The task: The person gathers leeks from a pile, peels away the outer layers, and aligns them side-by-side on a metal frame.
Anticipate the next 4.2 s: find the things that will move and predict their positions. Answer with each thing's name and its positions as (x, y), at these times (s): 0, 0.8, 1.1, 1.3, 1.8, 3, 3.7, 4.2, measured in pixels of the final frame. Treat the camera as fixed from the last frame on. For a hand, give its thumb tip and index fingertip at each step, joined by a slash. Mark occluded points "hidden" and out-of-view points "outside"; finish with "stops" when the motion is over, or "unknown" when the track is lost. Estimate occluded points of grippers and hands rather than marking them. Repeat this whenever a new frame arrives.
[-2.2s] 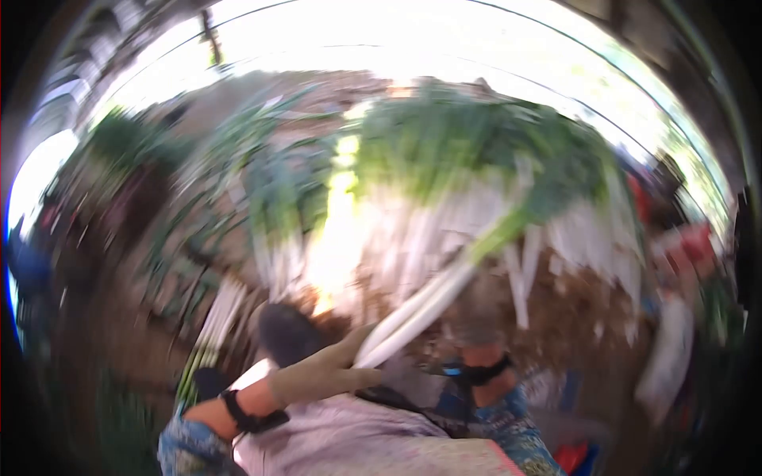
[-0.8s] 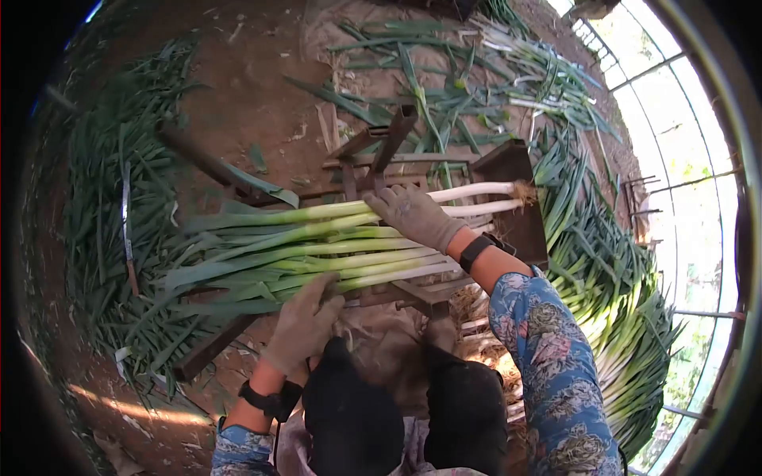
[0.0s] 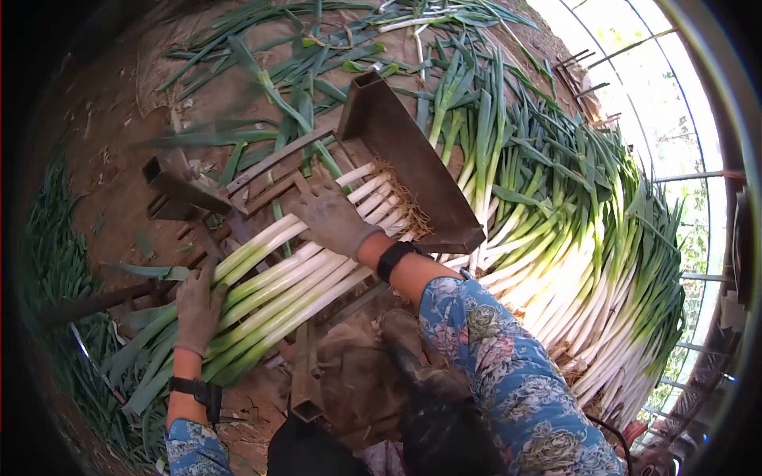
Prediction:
leek with curved white stem: (261, 251) (270, 250) (269, 247) (254, 260) (316, 340) (626, 299) hidden hidden
left hand: (222, 291)/(214, 264) (231, 296)/(218, 265) (226, 294)/(220, 265) (224, 298)/(213, 263) (199, 391)/(186, 381) outside outside/(610, 472) (585, 407)/(582, 386)
right hand: (304, 230)/(296, 210) (315, 234)/(317, 222) (309, 226)/(310, 217) (309, 233)/(311, 223) (428, 316)/(433, 296) (583, 356)/(588, 344) (609, 371)/(615, 369) (608, 375)/(613, 368)

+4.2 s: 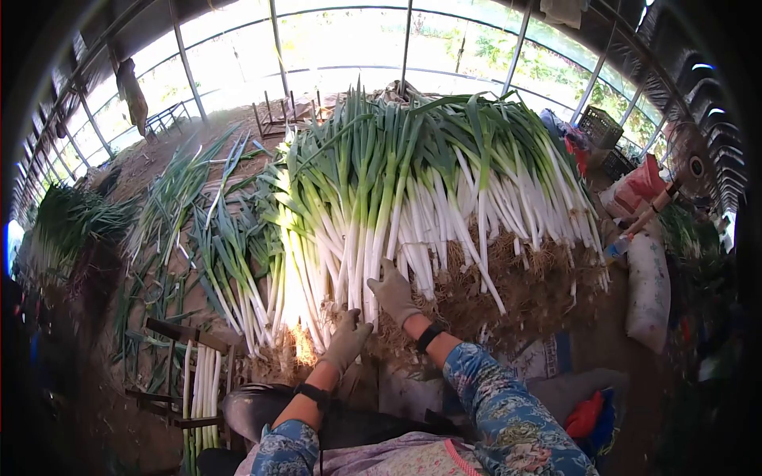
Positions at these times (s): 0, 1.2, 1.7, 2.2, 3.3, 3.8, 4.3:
long white and green leek: (380, 228) (325, 249) (145, 355) (100, 440) (178, 422) (180, 410) (186, 407)
left hand: (368, 324)/(358, 312) (283, 455)/(299, 438) (115, 405)/(130, 388) unknown
right hand: (370, 277)/(383, 262) (332, 225)/(326, 225) (134, 353)/(131, 345) (103, 447)/(94, 440) (179, 409)/(174, 405) (184, 403)/(181, 396) (190, 405)/(188, 397)

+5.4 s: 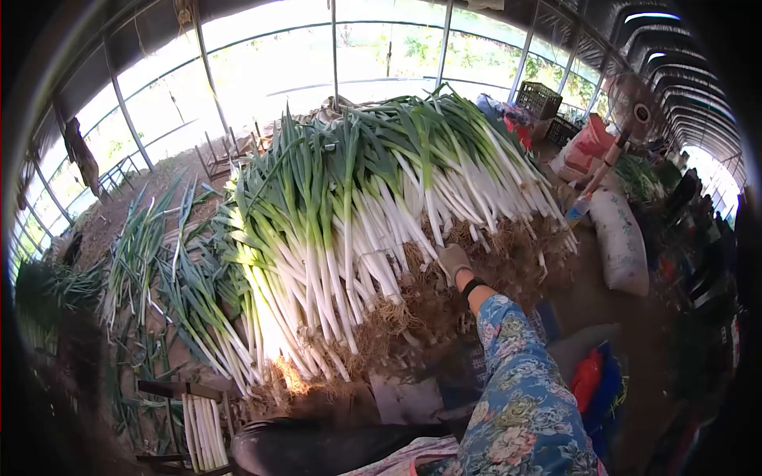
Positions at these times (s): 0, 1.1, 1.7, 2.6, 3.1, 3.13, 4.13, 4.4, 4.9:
single leafy leek: (429, 193) (384, 230) (374, 237) (371, 241) (377, 236) (377, 234) (383, 235) (387, 236) (382, 232)
thin long leek: hidden hidden hidden (411, 188) (405, 204) stops
pair of thick leeks: hidden hidden hidden hidden hidden hidden (498, 173) (488, 176) (469, 182)
left hand: outside/(180, 473) (411, 343)/(407, 327) (394, 332)/(397, 321) (375, 342)/(379, 336) (382, 346)/(389, 342) (382, 346)/(389, 342) (391, 343)/(397, 342) stops
right hand: (438, 248)/(443, 252) (482, 206)/(486, 194) (427, 233)/(428, 226) (409, 229)/(421, 223) (490, 203)/(497, 194) (489, 205)/(496, 196) (505, 199)/(503, 192) (497, 206)/(501, 199) (466, 268)/(458, 264)

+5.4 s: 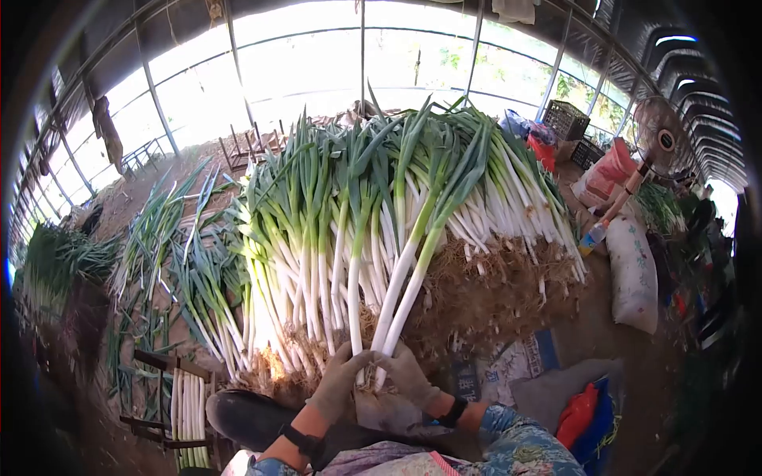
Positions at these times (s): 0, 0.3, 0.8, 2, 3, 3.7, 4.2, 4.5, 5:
single leafy leek: (356, 253) (360, 255) (355, 267) (293, 279) hidden hidden hidden hidden hidden
pair of thick leeks: (424, 236) (425, 244) (425, 257) (375, 301) (336, 319) (328, 339) (321, 353) (320, 344) (312, 342)
left hand: (365, 353)/(371, 346) (377, 353)/(378, 353) (372, 373)/(372, 366) (349, 385)/(361, 384) (331, 424)/(343, 410) (310, 465)/(292, 437) (256, 451)/(281, 449) (258, 444)/(275, 441) (258, 466)/(268, 462)
right hand: (373, 350)/(373, 344) (379, 353)/(375, 345) (425, 292)/(416, 297) (388, 303)/(375, 310) (339, 325)/(343, 318) (352, 293)/(337, 304) (348, 298)/(335, 299) (344, 300)/(328, 301) (329, 303)/(315, 309)

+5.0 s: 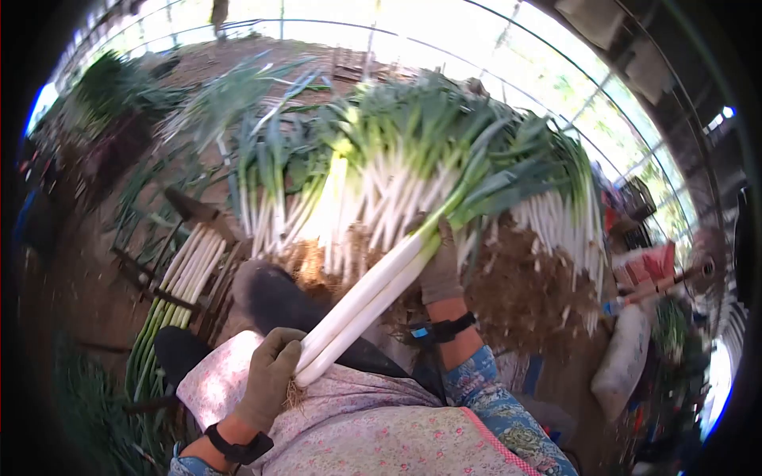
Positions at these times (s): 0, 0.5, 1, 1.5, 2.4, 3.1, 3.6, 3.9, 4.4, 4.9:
pair of thick leeks: (429, 238) (283, 189) (66, 239) (106, 293) (163, 306) (159, 295) (164, 295) (165, 297) (165, 302) (161, 305)
left hand: (297, 345)/(307, 344) (132, 424)/(143, 399) (149, 420)/(152, 408) (141, 317)/(144, 317) (159, 300)/(153, 297) (139, 299)/(132, 294) (144, 297)/(138, 290) (144, 295)/(138, 290) (146, 297)/(139, 290) (145, 303)/(134, 293)
right hand: (443, 217)/(425, 216) (271, 138)/(256, 154) unknown

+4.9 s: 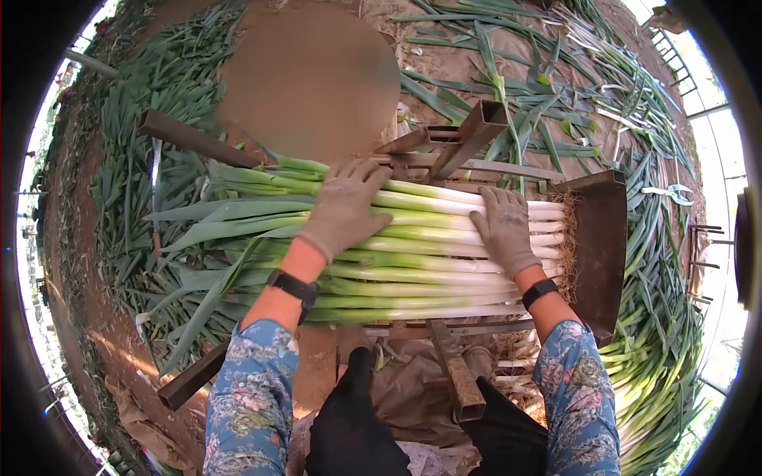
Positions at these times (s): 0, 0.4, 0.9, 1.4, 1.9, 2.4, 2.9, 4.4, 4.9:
left hand: (384, 212)/(387, 171) (224, 235)/(215, 204) (179, 200)/(179, 188) (313, 199)/(317, 178) (367, 197)/(371, 174) (353, 185)/(360, 156) (466, 361)/(474, 324) unknown
right hand: (476, 213)/(484, 190) (477, 215)/(485, 191) (474, 214)/(484, 193) (476, 215)/(486, 194) (477, 213)/(488, 193) (525, 306)/(533, 289) outside unknown

